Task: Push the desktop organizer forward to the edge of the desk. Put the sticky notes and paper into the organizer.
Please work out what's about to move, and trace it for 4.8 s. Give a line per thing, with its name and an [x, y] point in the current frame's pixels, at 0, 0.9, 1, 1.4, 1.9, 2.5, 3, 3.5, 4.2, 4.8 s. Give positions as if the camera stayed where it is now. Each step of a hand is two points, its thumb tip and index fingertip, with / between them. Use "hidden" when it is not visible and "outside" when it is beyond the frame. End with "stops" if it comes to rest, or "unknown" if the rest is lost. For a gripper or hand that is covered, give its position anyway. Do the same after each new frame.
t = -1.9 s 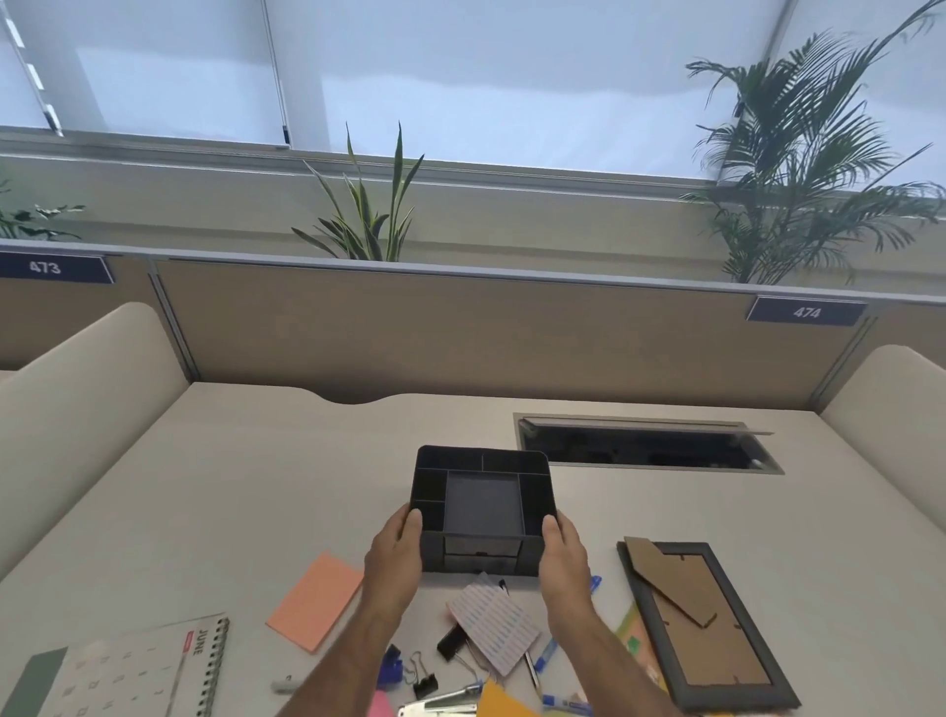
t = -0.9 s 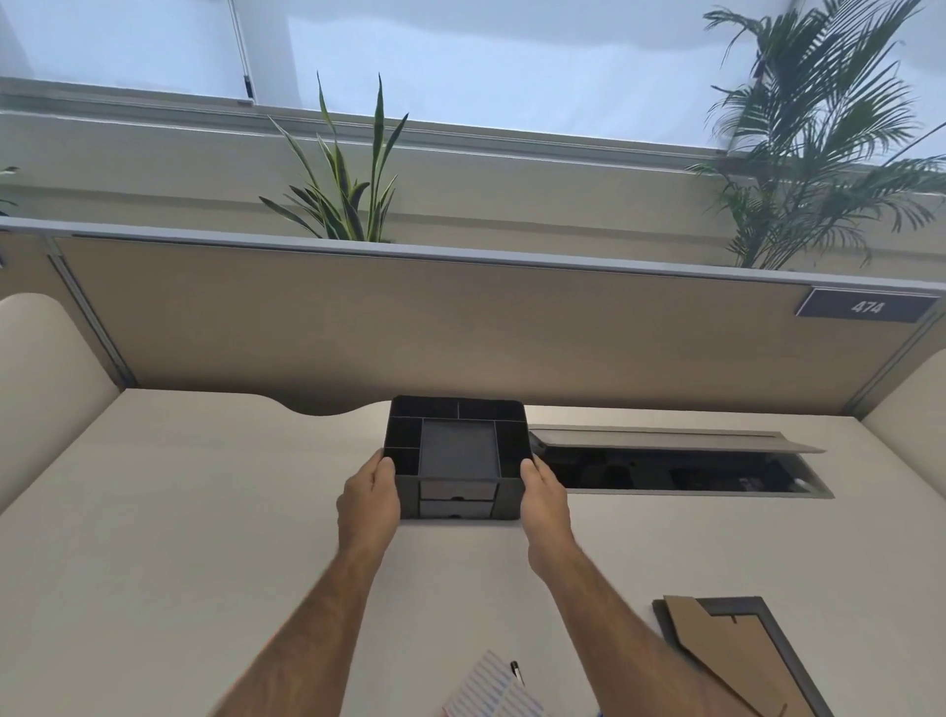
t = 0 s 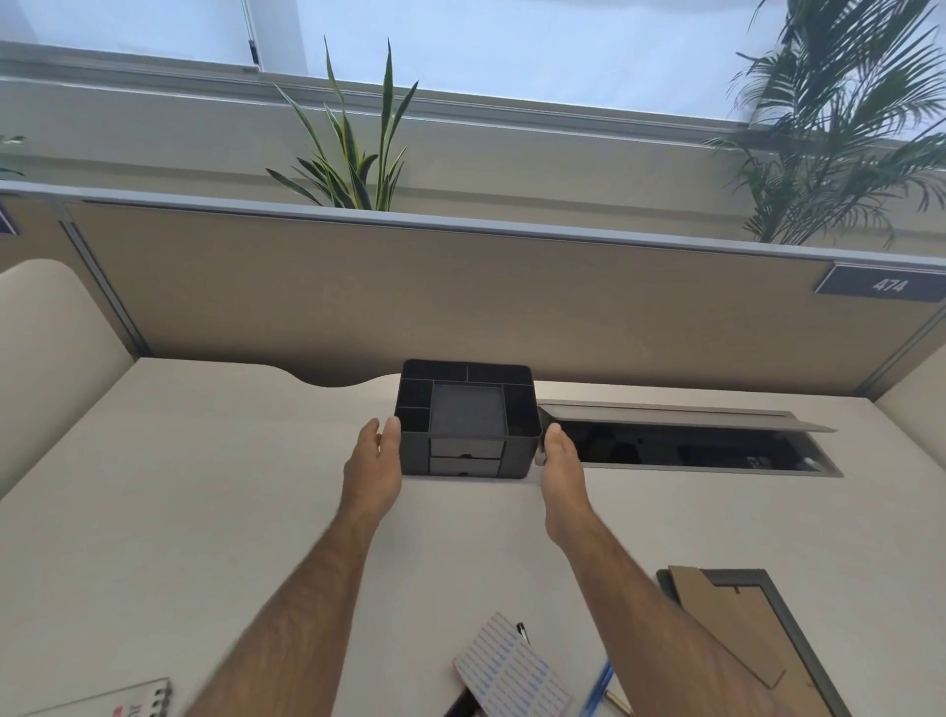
white printed paper: [510, 670] [511, 685] [506, 660] [509, 548] [528, 366] [486, 378] [500, 382] [500, 382] [500, 382] hidden
salmon orange sticky notes: [282, 654] [282, 654] [282, 654] [282, 654] [282, 654] [282, 654] [293, 659] [377, 593] [515, 348] [495, 380]
left hand: [391, 420]/[380, 420] [480, 657]/[462, 659] [479, 638]/[466, 649] [460, 555]/[462, 572] [458, 603]/[436, 576] [432, 587]/[418, 548] [315, 649]/[273, 605] [387, 574]/[357, 560] [433, 575]/[408, 541] [432, 570]/[407, 533]
right hand: [556, 427]/[552, 428] [535, 609]/[545, 584] [533, 615]/[550, 579] [528, 569]/[526, 549] [563, 362]/[547, 351] [520, 383]/[500, 373] [510, 420]/[494, 405] [399, 569]/[394, 529] [543, 348]/[526, 335] [527, 387]/[506, 366]

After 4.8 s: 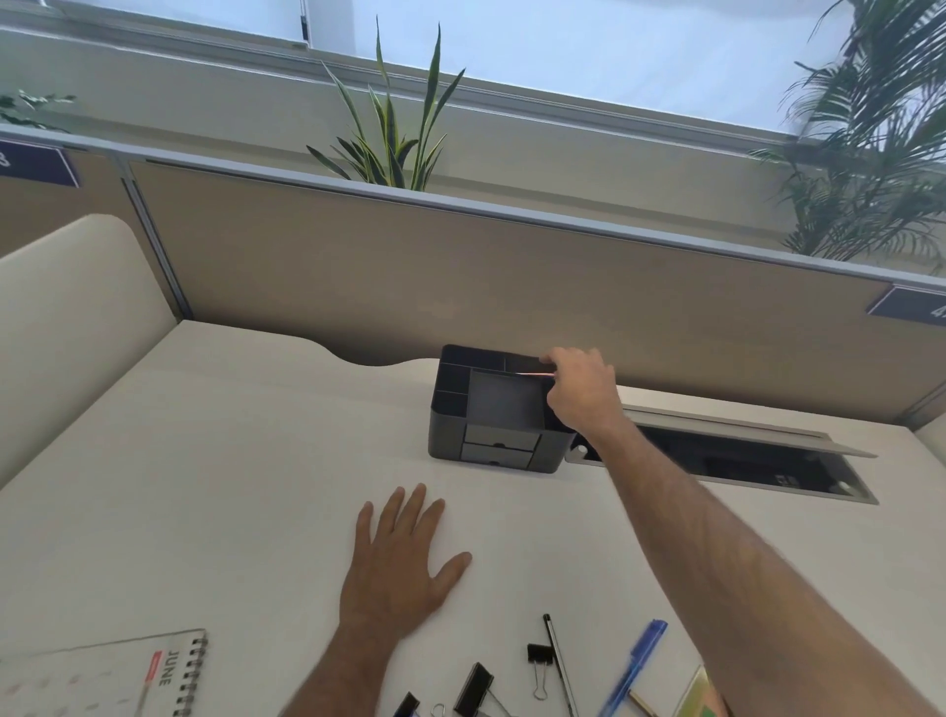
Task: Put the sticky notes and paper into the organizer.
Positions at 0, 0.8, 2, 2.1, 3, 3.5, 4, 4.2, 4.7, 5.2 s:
yellow sticky notes: hidden outside [526, 358] [531, 348] [547, 375] [538, 376] stops
pink sticky notes: hidden outside outside outside outside outside outside outside [502, 559] [587, 384]
left hand: [461, 554]/[436, 515] [446, 589]/[425, 530] [498, 343]/[510, 334] [501, 331]/[514, 326] [532, 399]/[534, 372] [458, 696]/[439, 657] outside outside [481, 538]/[481, 535] [461, 548]/[437, 495]
right hand: [567, 383]/[546, 360] outside [548, 533]/[572, 499] [552, 537]/[571, 497] [551, 533]/[569, 494] [550, 564]/[569, 517] [554, 587]/[568, 534] [553, 585]/[569, 540] [493, 553]/[495, 536] [621, 377]/[597, 367]

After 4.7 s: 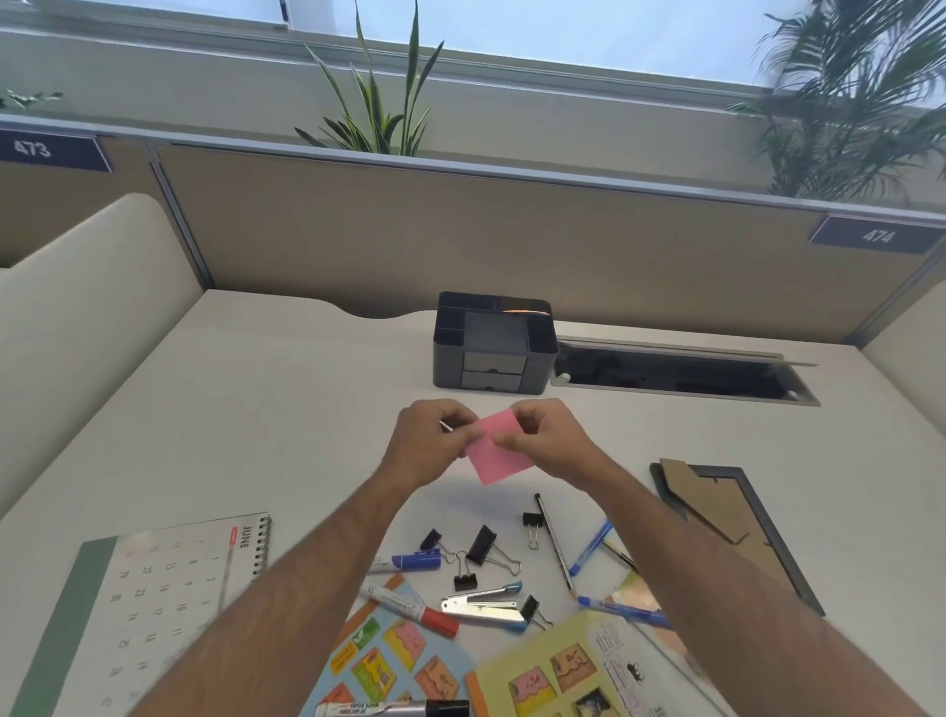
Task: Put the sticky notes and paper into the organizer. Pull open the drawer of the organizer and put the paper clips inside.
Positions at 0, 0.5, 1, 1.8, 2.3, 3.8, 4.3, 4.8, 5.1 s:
translucent organizer drawer: [494, 364] [494, 364] [494, 364] [494, 364] [493, 360] [506, 379] stops
pink sticky notes: [498, 446] [562, 308] [526, 282] hidden hidden hidden hidden hidden hidden
large black binder clip: [483, 545] [483, 545] [483, 545] [483, 545] [483, 545] [483, 545] [484, 537] [492, 448] [475, 360]
small black binder clip: [534, 522] [534, 522] [534, 522] [534, 522] [534, 522] [534, 522] [534, 522] [534, 522] [544, 549]
left hand: [480, 424]/[479, 423] [466, 448]/[443, 413] [471, 440]/[448, 406] [470, 443]/[447, 411] [464, 445]/[444, 403] [460, 446]/[444, 405] [461, 453]/[453, 439] [496, 444]/[496, 431] [500, 362]/[493, 344]
right hand: [490, 436]/[491, 426] [587, 297]/[567, 291] [545, 270]/[529, 268] [528, 309]/[519, 293] [487, 369]/[484, 380] [466, 439]/[479, 437] [469, 549]/[485, 528] [488, 491]/[508, 447] [516, 525]/[534, 502]

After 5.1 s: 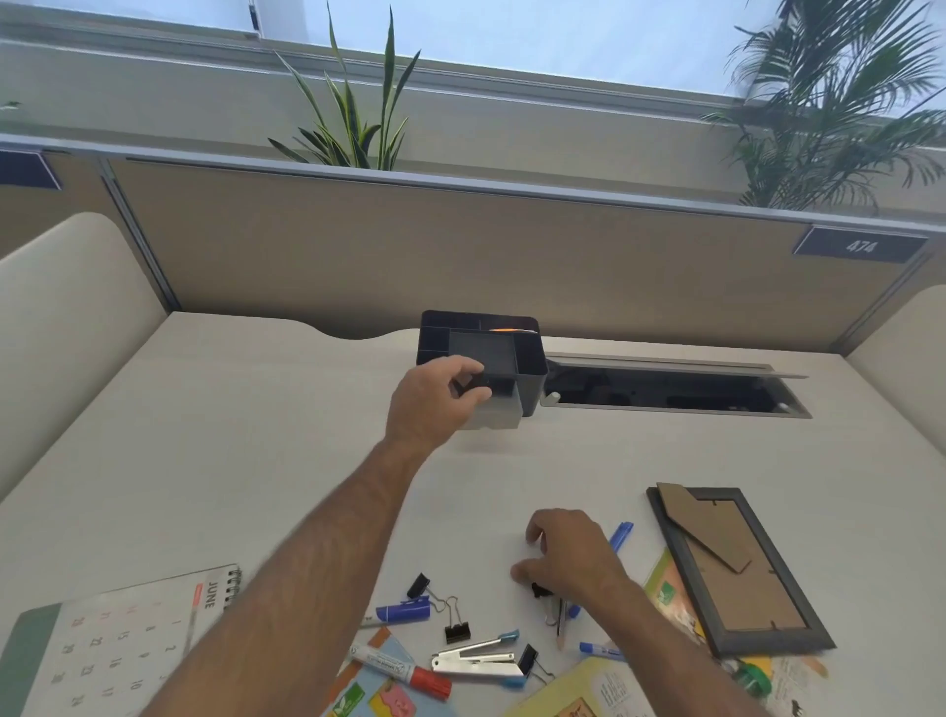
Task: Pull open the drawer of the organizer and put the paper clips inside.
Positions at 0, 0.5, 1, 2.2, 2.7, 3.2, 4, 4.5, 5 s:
large black binder clip: [461, 387] [492, 399] hidden hidden hidden hidden hidden hidden hidden
small black binder clip: [541, 590] [540, 597] [529, 524] [486, 409] hidden hidden hidden hidden hidden
small black binder clip: [457, 631] [457, 631] [457, 631] [469, 600] [496, 544] [496, 454] [487, 405] hidden hidden
small black binder clip: [420, 585] [420, 585] [420, 585] [420, 585] [420, 585] [420, 585] [442, 585] [482, 536] [511, 440]
left hand: [488, 390]/[480, 370] [488, 397]/[491, 389] [530, 439]/[518, 438] [482, 397]/[484, 399] [488, 407]/[492, 404] [497, 441]/[494, 444] [480, 383]/[476, 390] [482, 411]/[485, 406] [516, 421]/[513, 421]
right hand: [510, 565]/[529, 537] [544, 615]/[540, 588] [535, 530]/[516, 510] [480, 613]/[485, 594] [496, 560]/[484, 547] [498, 451]/[512, 440] [438, 593]/[427, 575] [493, 534]/[474, 525] [518, 443]/[524, 434]

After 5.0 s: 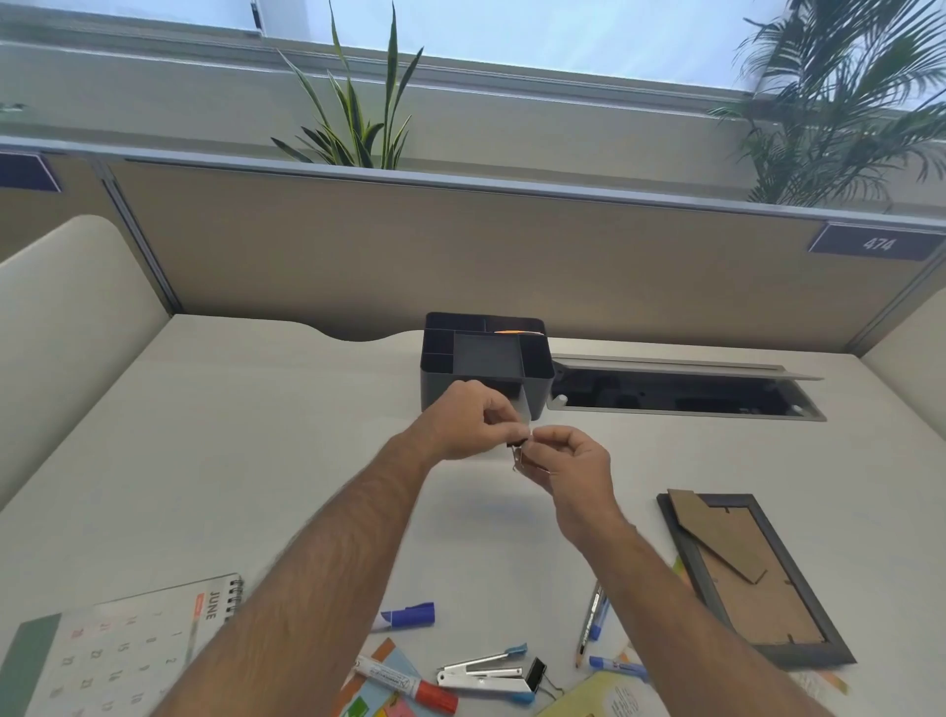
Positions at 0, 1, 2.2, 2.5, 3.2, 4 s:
small black binder clip: [517, 446] [491, 407] hidden hidden hidden hidden
small black binder clip: [537, 674] [534, 671] [513, 419] [485, 396] hidden hidden
left hand: [523, 427]/[520, 426] [477, 401]/[476, 403] [508, 415]/[510, 408] [494, 394]/[491, 386] [499, 426]/[503, 417] [487, 396]/[482, 374]
right hand: [525, 450]/[531, 440] [543, 696]/[540, 652] [518, 440]/[523, 423] [504, 510]/[513, 479] [501, 519]/[505, 486] [501, 518]/[510, 479]

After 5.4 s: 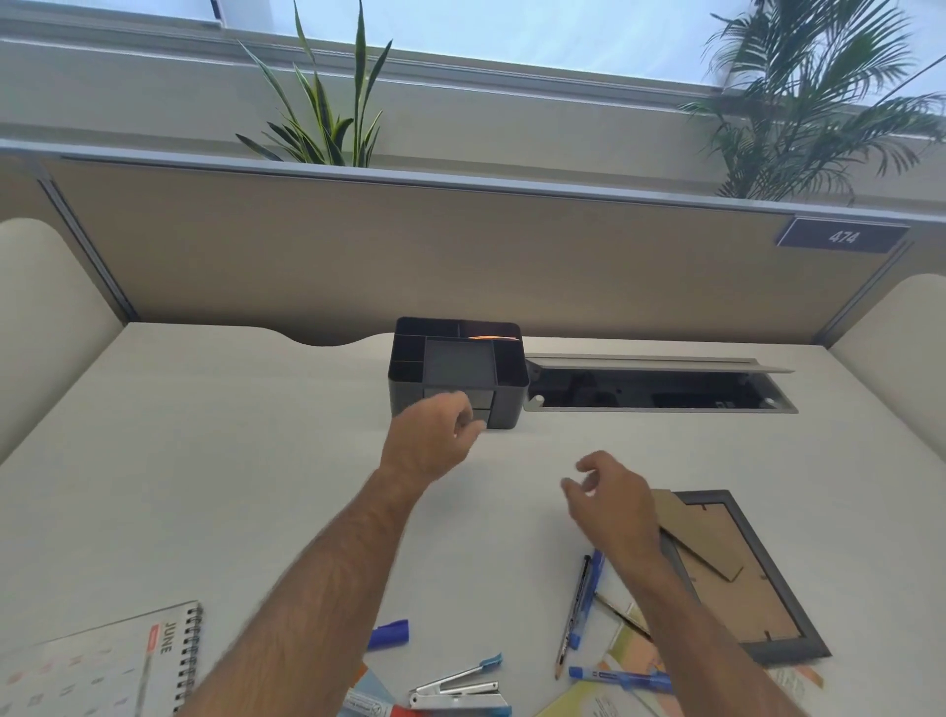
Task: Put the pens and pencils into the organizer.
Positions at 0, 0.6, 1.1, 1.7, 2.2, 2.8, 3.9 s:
blue ballpoint pen: [587, 596] [577, 556] [532, 466] [503, 331] [509, 355] [535, 372] [535, 372]
black and silver pencil: [572, 616] [572, 616] [572, 616] [587, 606] [569, 513] [578, 402] hidden
left hand: [481, 423]/[464, 425] [561, 516]/[540, 484] [547, 443]/[542, 400] [507, 318]/[491, 301] [513, 354]/[507, 344] [546, 397]/[545, 383] [510, 372]/[500, 375]
right hand: [564, 481]/[578, 468] [571, 498]/[583, 487] [539, 434]/[562, 421] [580, 573]/[587, 557] [584, 493]/[587, 489] [570, 418]/[564, 420] [596, 571]/[584, 562]

